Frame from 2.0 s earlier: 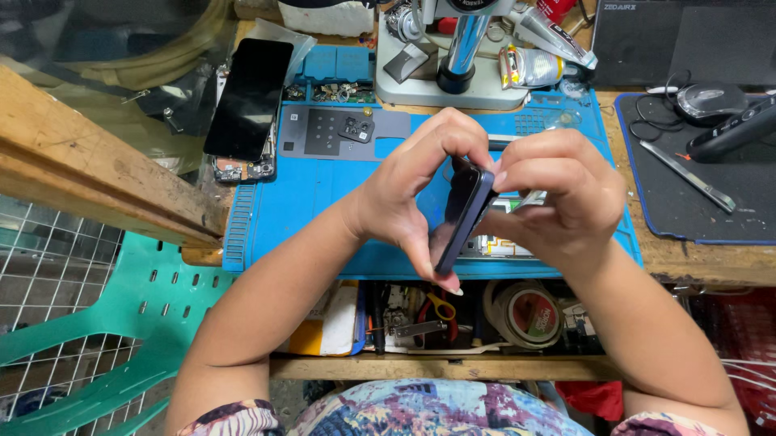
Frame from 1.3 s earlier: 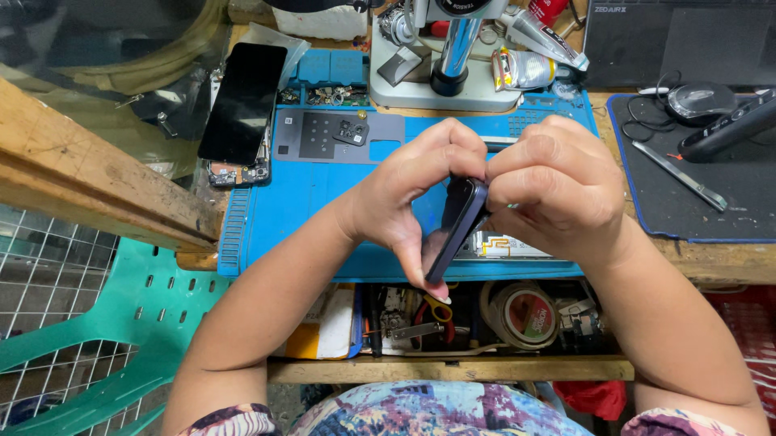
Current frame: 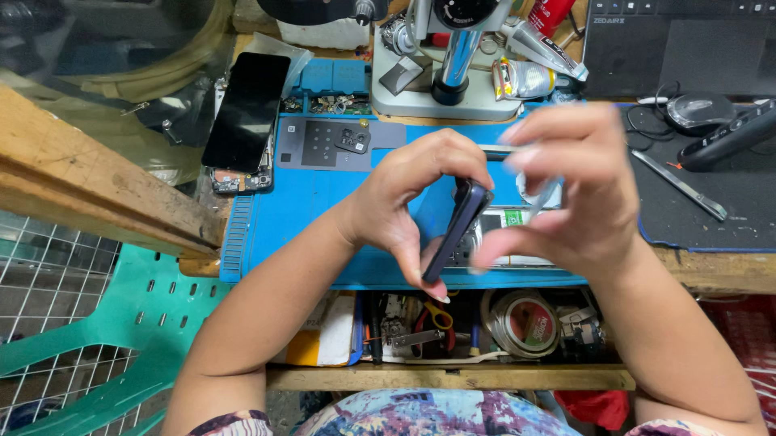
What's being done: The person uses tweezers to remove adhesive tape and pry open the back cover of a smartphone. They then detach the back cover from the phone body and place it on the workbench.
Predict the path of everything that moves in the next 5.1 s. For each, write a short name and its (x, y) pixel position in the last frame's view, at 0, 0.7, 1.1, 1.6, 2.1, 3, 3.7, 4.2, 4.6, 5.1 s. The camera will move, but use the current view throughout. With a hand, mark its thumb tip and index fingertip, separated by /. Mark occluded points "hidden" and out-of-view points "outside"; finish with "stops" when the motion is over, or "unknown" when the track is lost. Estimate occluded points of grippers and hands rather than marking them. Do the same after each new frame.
dark purple smartphone: (453, 228) (436, 198) (456, 204) (463, 204) (464, 194) (451, 195) (454, 198) (457, 195) (455, 191) (446, 189)
white plastic pry card with lettering: (542, 197) (533, 183) (538, 206) (515, 219) (522, 203) (505, 199) (504, 202) (510, 202) (489, 214) (458, 223)
left hand: (446, 297)/(481, 187) (417, 265)/(465, 163) (432, 270)/(479, 169) (440, 270)/(491, 170) (443, 255)/(493, 160) (449, 239)/(491, 155) (456, 241)/(495, 157) (455, 241)/(499, 155) (452, 232)/(494, 144) (451, 223)/(495, 144)
right hand: (483, 264)/(528, 163) (580, 158)/(560, 161) (558, 188)/(559, 188) (538, 205)/(537, 196) (513, 213)/(486, 190) (492, 221)/(471, 191) (488, 198)/(478, 197) (497, 193)/(478, 185) (489, 210)/(466, 188) (476, 212)/(458, 188)

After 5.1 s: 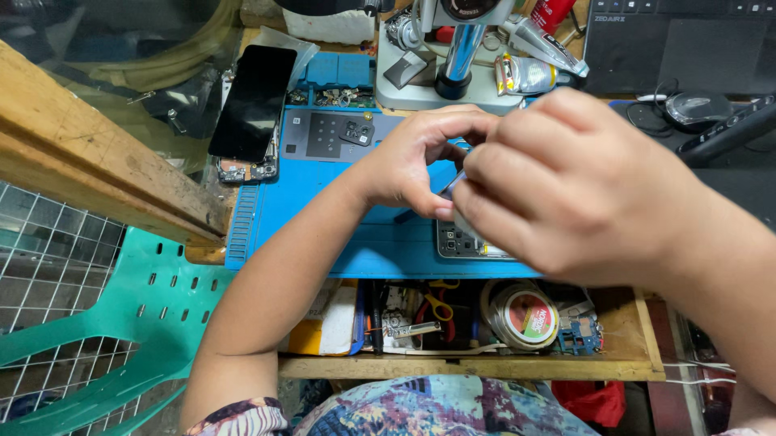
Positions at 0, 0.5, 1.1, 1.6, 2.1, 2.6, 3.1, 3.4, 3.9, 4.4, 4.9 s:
dark purple smartphone: (452, 185) (449, 189) (458, 180) (456, 185) (459, 190) (457, 190) (457, 189) (465, 189) (479, 192) (471, 197) (470, 216)
white plastic pry card with lettering: (467, 218) (480, 210) (497, 201) (483, 199) (494, 198) (505, 197) (515, 196) (512, 200) (562, 143) (588, 199) (532, 225)
left hand: (457, 219)/(502, 140) (457, 219)/(501, 143) (459, 217)/(498, 141) (460, 220)/(501, 139) (460, 230)/(504, 143) (459, 230)/(502, 143) (451, 229)/(497, 145) (455, 240)/(500, 150) (460, 254)/(500, 153) (470, 261)/(490, 150) (465, 278)/(496, 167)
right hand: (485, 207)/(467, 182) (490, 213)/(471, 187) (500, 196)/(482, 178) (485, 186)/(481, 180) (490, 191)/(481, 180) (488, 191)/(478, 182) (511, 195)/(479, 180) (519, 196)/(488, 187) (579, 174)/(535, 165) (575, 197)/(543, 165) (469, 235)/(500, 185)

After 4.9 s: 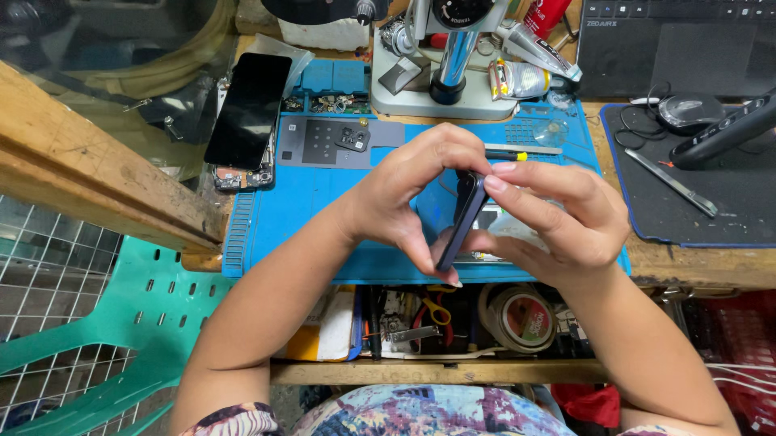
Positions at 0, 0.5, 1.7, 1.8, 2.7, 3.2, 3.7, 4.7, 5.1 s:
dark purple smartphone: (462, 218) (459, 231) (453, 239) (453, 239) (444, 218) (451, 210) (451, 211) (455, 227) (455, 228)
white plastic pry card with lettering: (519, 225) hidden hidden hidden (631, 158) (631, 165) stops
metal tweezers: (515, 149) (515, 149) (515, 149) (515, 149) (515, 149) (502, 143) (585, 120) (561, 242) (552, 235)
left hand: (458, 279)/(486, 170) (451, 293)/(486, 188) (445, 296)/(481, 199) (447, 294)/(481, 198) (451, 280)/(466, 169) (447, 264)/(463, 159) (449, 265)/(466, 166) (447, 287)/(474, 199) (444, 288)/(473, 198)
right hand: (461, 237)/(489, 186) (468, 216)/(496, 203) (486, 229)/(492, 219) (486, 231)/(491, 221) (626, 143)/(639, 116) (529, 158)/(508, 140) (603, 145)/(586, 113) (634, 315)/(586, 248) (617, 314)/(563, 245)

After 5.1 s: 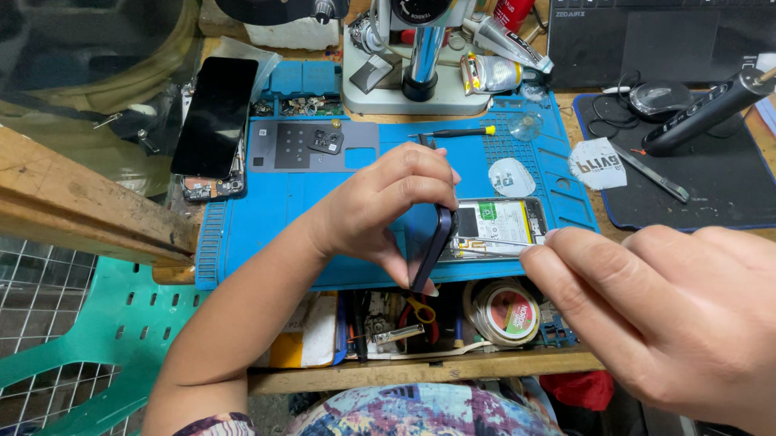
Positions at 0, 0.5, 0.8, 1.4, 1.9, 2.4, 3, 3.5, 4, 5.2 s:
dark purple smartphone: (432, 233) (430, 235) (427, 232) (430, 230) (433, 231) (440, 226) (377, 149) (377, 142) (387, 144) (391, 150)
metal tweezers: (509, 247) (503, 239) (488, 240) (498, 252) (489, 260) (574, 256) (506, 262) (505, 243) (508, 232) (522, 232)
left hand: (424, 294)/(448, 201) (420, 299)/(449, 208) (422, 298)/(446, 205) (432, 291)/(447, 195) (433, 290)/(446, 199) (445, 274)/(458, 205) (455, 208)/(404, 181) (457, 193)/(403, 176) (462, 195)/(407, 181) (463, 200)/(406, 173)
right hand: (594, 312)/(537, 246) (580, 282)/(518, 232) (561, 294)/(515, 240) (528, 310)/(523, 252) (551, 312)/(511, 250) (627, 310)/(604, 257) (515, 289)/(519, 264) (500, 280)/(499, 257) (491, 272)/(488, 251) (505, 274)/(495, 246)

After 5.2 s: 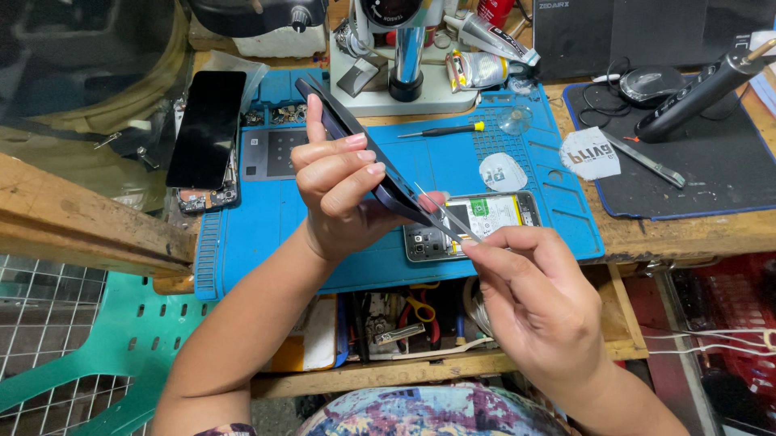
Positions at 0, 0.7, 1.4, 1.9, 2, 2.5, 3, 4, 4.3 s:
dark purple smartphone: (366, 153) (371, 153) (391, 164) (380, 158) (382, 160) (382, 158) (392, 158) (413, 176) (412, 179)
metal tweezers: (456, 228) (440, 219) (495, 163) (447, 216) (448, 209) (450, 206) (450, 190) (449, 157) (443, 161)
left hand: (444, 198)/(379, 174) (445, 203)/(366, 166) (452, 222)/(405, 172) (440, 217)/(414, 185) (447, 218)/(419, 178) (451, 213)/(424, 185) (455, 211)/(428, 169) (461, 217)/(427, 158) (450, 221)/(431, 159)
right hand: (487, 270)/(473, 242) (469, 260)/(459, 235) (447, 208)/(454, 160) (440, 218)/(429, 193) (438, 211)/(434, 192) (438, 205)/(436, 188) (442, 195)/(440, 180) (448, 179)/(445, 171) (444, 183)/(442, 175)

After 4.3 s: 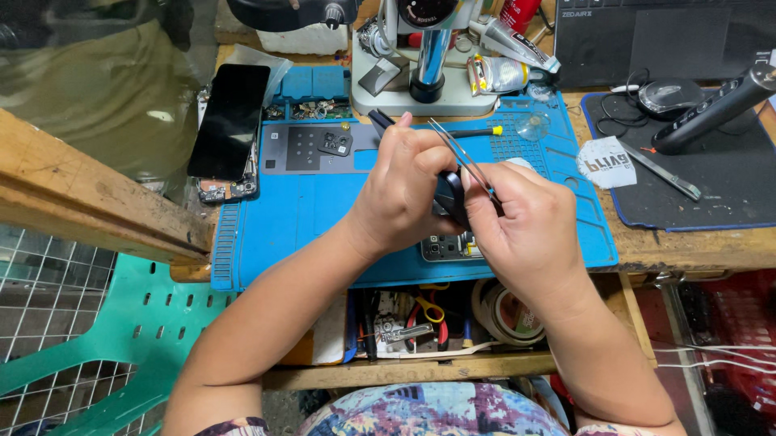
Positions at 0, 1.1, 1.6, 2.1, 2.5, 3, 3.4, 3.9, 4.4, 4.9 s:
dark purple smartphone: (433, 178) (376, 129) (370, 127) (369, 128) (374, 133) (380, 136) (380, 137) (378, 138) (396, 148) (388, 142)
metal tweezers: (466, 161) (490, 224) (480, 217) (472, 212) (467, 211) (465, 206) (473, 214) (468, 210) (468, 215) (477, 216)
left hand: (467, 222)/(453, 159) (455, 167)/(403, 172) (447, 159)/(407, 180) (447, 163)/(404, 183) (457, 171)/(411, 181) (461, 177)/(408, 180) (460, 177)/(411, 186) (460, 175)/(413, 189) (468, 191)/(417, 200) (467, 181)/(416, 185)
right hand: (466, 183)/(464, 175) (505, 246)/(511, 235) (502, 246)/(504, 232) (496, 240)/(493, 225) (491, 239)/(491, 223) (488, 233)/(487, 219) (498, 244)/(494, 229) (494, 243)/(490, 225) (481, 235)/(482, 224) (503, 250)/(500, 232)

